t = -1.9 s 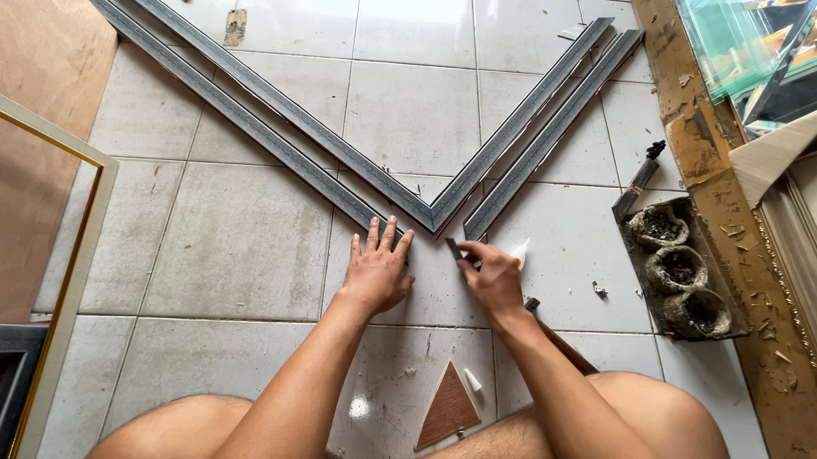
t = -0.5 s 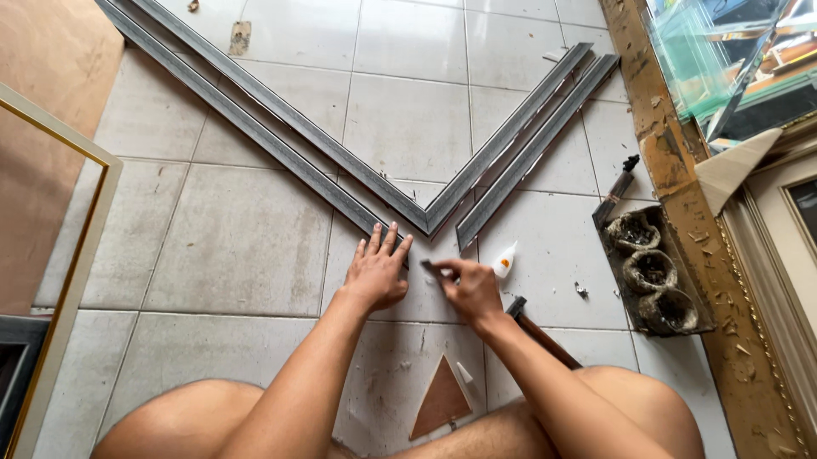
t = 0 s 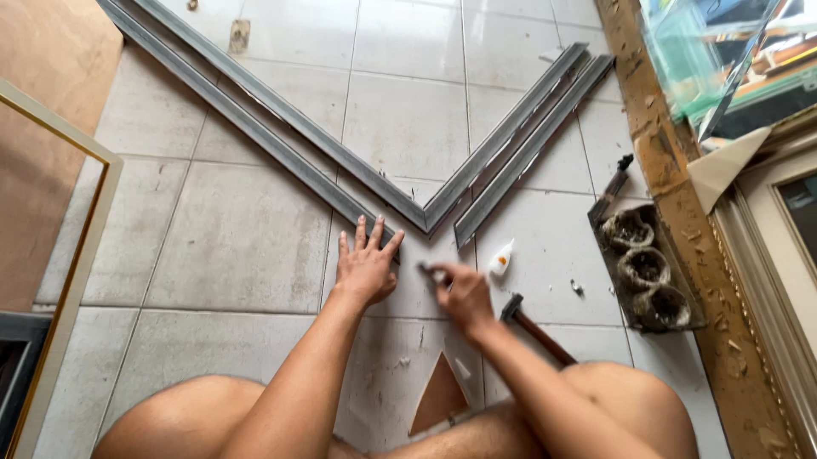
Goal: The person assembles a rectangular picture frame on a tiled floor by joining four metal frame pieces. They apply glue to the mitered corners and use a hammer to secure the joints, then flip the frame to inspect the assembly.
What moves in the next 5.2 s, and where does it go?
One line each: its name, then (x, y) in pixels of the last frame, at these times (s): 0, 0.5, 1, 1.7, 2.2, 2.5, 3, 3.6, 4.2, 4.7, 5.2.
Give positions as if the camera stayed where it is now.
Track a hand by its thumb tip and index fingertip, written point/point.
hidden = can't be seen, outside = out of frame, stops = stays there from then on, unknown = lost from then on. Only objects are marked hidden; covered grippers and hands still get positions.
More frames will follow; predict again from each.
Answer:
long gray frame piece: (245, 124) (238, 125) (238, 121) (260, 136) (265, 131) (273, 138) (275, 137) (275, 135) stops
short gray frame piece: (536, 145) (536, 145) (536, 145) (533, 147) (527, 163) stops
flat metal blade: (426, 272) (429, 262) (412, 294) (417, 330) stops
left hand: (390, 284)/(402, 241) (383, 276)/(390, 232) (381, 275)/(391, 237) (408, 282)/(415, 254) (407, 278)/(414, 250) (414, 279)/(420, 251) (427, 287)/(426, 253) (430, 286)/(428, 245) (437, 291)/(426, 244) stops
right hand: (438, 288)/(426, 276) (435, 278)/(428, 262) (417, 310)/(408, 297) (452, 230)/(449, 231) (451, 262)/(439, 254) (447, 257)/(436, 250) (444, 259)/(433, 252) (444, 266)/(434, 257) (442, 263)/(432, 253) (442, 265)/(430, 254) (435, 257)/(431, 255)

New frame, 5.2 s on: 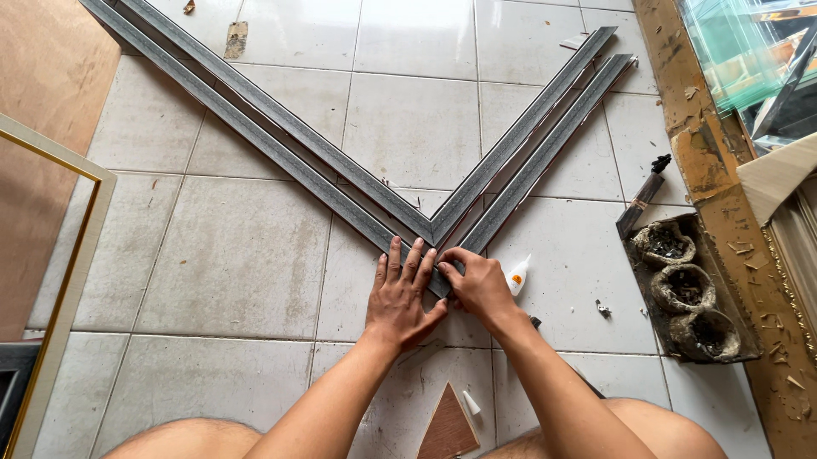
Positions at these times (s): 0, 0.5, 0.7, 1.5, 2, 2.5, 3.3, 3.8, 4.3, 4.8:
small white glue bottle: (517, 275) (517, 275) (517, 275) (517, 275) (517, 275) (517, 275) (517, 281) (508, 277) (463, 297) (461, 296)
right hand: (444, 273)/(439, 269) (448, 282)/(440, 271) (448, 285)/(439, 270) (442, 295)/(439, 268) (452, 281)/(440, 267) (454, 293)/(442, 265) (524, 273)/(547, 285) (497, 285)/(505, 284) (457, 304)/(462, 301) (452, 302)/(459, 301)

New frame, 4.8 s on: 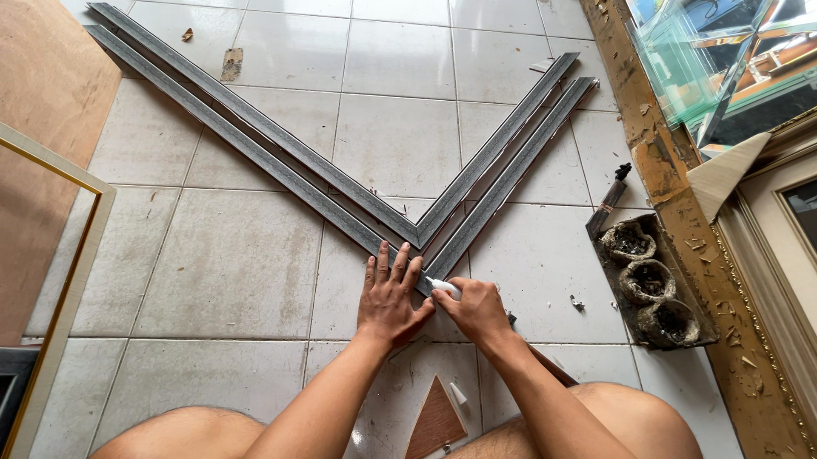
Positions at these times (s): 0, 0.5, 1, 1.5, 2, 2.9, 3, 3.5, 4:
small white glue bottle: (446, 289) (445, 289) (448, 294) (450, 298) (450, 299) (511, 261) stops
left hand: (433, 307)/(422, 263) (434, 307)/(422, 263) (436, 306)/(423, 262) (436, 307)/(424, 262) (436, 306)/(424, 262) (414, 302)/(423, 264) (416, 296)/(424, 265) stops
right hand: (438, 298)/(444, 298) (437, 297)/(444, 299) (439, 303)/(446, 307) (439, 307)/(448, 315) (441, 307)/(453, 321) (476, 283)/(482, 280) (450, 274)/(448, 261) (445, 270)/(434, 261) (459, 269)/(465, 247)

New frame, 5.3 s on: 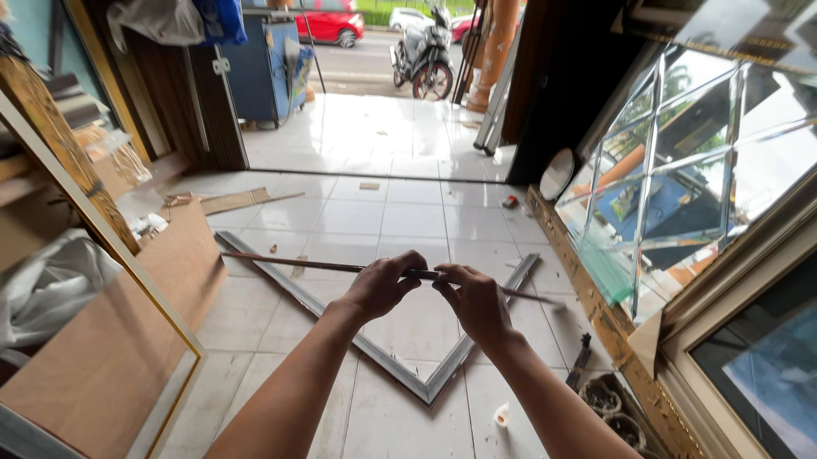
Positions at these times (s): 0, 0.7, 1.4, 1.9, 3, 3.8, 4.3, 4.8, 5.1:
long gray frame piece: (325, 265) (312, 233) (315, 230) (311, 230) (312, 232) (315, 230) stops
short gray frame piece: (513, 292) (461, 235) (472, 225) (470, 226) (469, 225) (470, 222) (468, 221) (461, 230) (474, 229)
left hand: (421, 291)/(426, 278) (431, 225)/(437, 212) (433, 222)/(440, 210) (434, 211)/(436, 198) (428, 210)/(431, 188) (409, 240)/(421, 204) (387, 204)/(383, 208) (379, 201)/(382, 226) (404, 202)/(400, 216)
right hand: (437, 290)/(434, 277) (462, 223)/(460, 198) (449, 236)/(473, 200) (449, 237)/(461, 208) (445, 237)/(458, 209) (447, 227)/(462, 202) (447, 230)/(460, 206) (440, 246)/(445, 233) (462, 239)/(466, 226)

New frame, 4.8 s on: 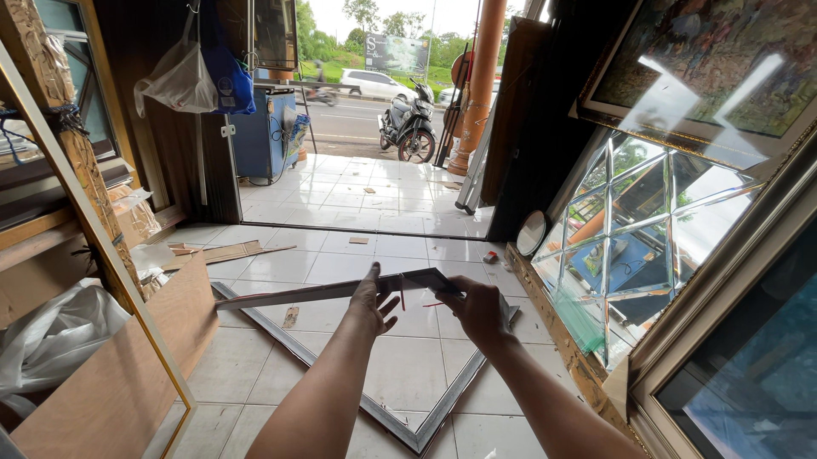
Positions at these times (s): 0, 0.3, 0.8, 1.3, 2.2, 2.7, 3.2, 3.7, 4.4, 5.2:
long gray frame piece: (323, 292) (328, 289) (354, 225) (359, 168) (486, 121) (614, 167) (631, 338) outside outside outside
short gray frame piece: (453, 288) (465, 287) hidden hidden (426, 266) (386, 225) (360, 238) (336, 281) (361, 317) (375, 323)
small white glue bottle: hidden hidden (488, 458) (488, 458) (488, 458) (488, 458) (488, 458) (488, 458) (488, 458) (472, 437)
left hand: (382, 262)/(383, 283) (404, 263)/(400, 275) (449, 238)/(441, 243) (471, 250)/(439, 245) (491, 300)/(479, 259) (421, 282)/(391, 290) (411, 327)/(397, 313) (380, 387)/(362, 355) (400, 429)/(385, 392) (409, 430)/(389, 390)
right hand: (437, 302)/(441, 290) (455, 296)/(459, 285) (488, 287)/(498, 283) (497, 325)/(490, 296) (473, 254)/(483, 231) (500, 285)/(508, 273) (456, 377)/(467, 341) (407, 446)/(403, 418) outside/(404, 452) (463, 443)/(463, 446)

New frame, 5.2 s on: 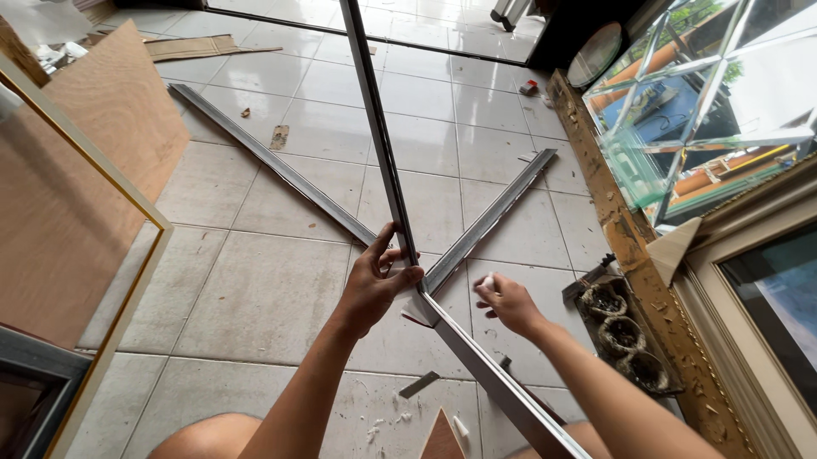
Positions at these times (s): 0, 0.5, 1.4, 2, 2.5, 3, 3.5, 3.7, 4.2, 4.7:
long gray frame piece: (523, 414) (510, 404) (512, 407) (513, 406) (513, 405) (514, 406) (520, 411) (518, 409) (516, 409) (663, 346)
short gray frame piece: (382, 140) (373, 134) (385, 139) (386, 138) (385, 137) (385, 137) (383, 141) (380, 142) (353, 135) (320, 127)
small white glue bottle: (486, 284) (459, 280) (451, 283) (452, 281) (452, 280) (453, 282) (497, 316) (499, 320) (483, 331) hidden
left hand: (421, 278)/(397, 230) (411, 271)/(385, 218) (415, 274)/(392, 220) (416, 272)/(392, 219) (415, 272)/(393, 218) (416, 272)/(393, 216) (414, 275)/(392, 226) (412, 275)/(390, 226) (398, 267)/(381, 220) (393, 264)/(358, 222)
right hand: (478, 292)/(477, 293) (450, 297)/(449, 297) (439, 303)/(440, 299) (437, 302)/(439, 299) (440, 301)/(440, 300) (442, 302)/(443, 301) (490, 322)/(492, 307) (503, 335)/(509, 302) (420, 331)/(409, 310) (446, 314)/(440, 295)

